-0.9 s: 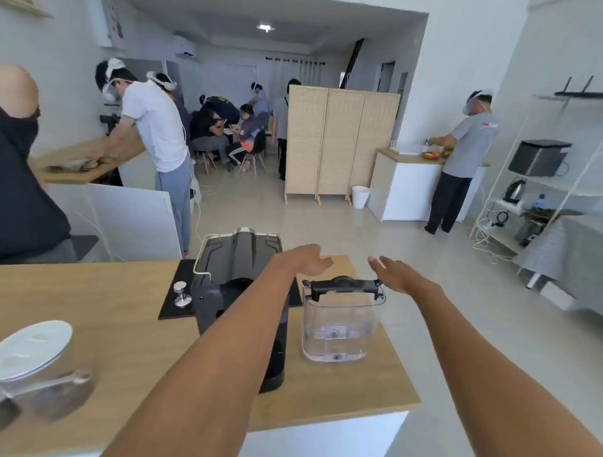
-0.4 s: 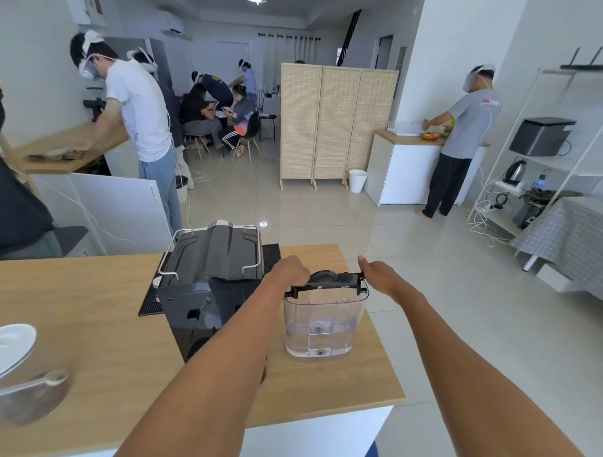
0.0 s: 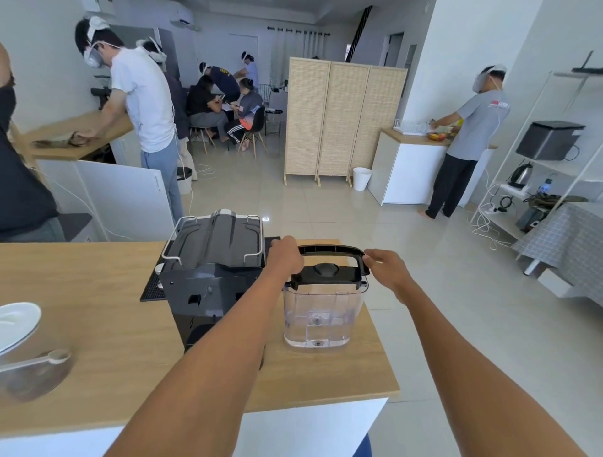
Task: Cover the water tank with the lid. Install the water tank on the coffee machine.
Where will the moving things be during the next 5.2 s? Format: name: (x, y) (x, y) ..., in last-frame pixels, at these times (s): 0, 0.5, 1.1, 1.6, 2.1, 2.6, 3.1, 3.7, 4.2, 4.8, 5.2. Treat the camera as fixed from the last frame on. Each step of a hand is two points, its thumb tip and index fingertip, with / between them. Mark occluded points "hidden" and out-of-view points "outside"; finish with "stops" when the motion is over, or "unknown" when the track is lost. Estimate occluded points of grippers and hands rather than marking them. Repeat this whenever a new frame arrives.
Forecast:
clear plastic water tank: (322, 312) (322, 312) (322, 312) (322, 312) (322, 312) (325, 311) (324, 311) (335, 306) (316, 311) (242, 324) (222, 320)
black water tank lid: (327, 258) (327, 257) (329, 276) (332, 281) (329, 282) (329, 280) (329, 278) (341, 272) (314, 272) (223, 283) (198, 281)
left hand: (294, 256)/(290, 251) (289, 251)/(295, 253) (310, 266)/(300, 276) (310, 290)/(303, 279) (307, 293)/(301, 266) (315, 311)/(295, 270) (311, 310)/(295, 269) (321, 307)/(307, 258) (292, 322)/(268, 257) (206, 336)/(181, 270) (183, 330)/(156, 269)
right hand: (366, 257)/(360, 261) (361, 258)/(362, 249) (362, 270)/(361, 263) (359, 289)/(357, 277) (357, 292)/(359, 270) (346, 315)/(362, 269) (342, 316)/(357, 269) (357, 314)/(376, 263) (337, 324)/(359, 257) (254, 336)/(279, 266) (236, 322)/(255, 262)

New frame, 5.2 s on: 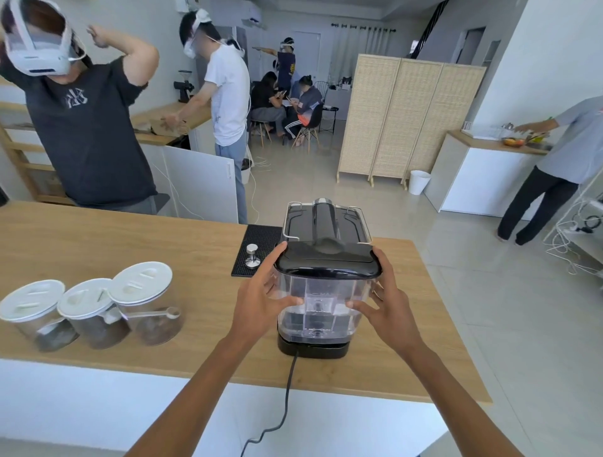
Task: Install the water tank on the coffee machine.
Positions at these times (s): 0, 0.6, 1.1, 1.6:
right hand: (348, 305)/(372, 250) (347, 295)/(381, 249) (342, 296)/(378, 255) (343, 303)/(379, 264)

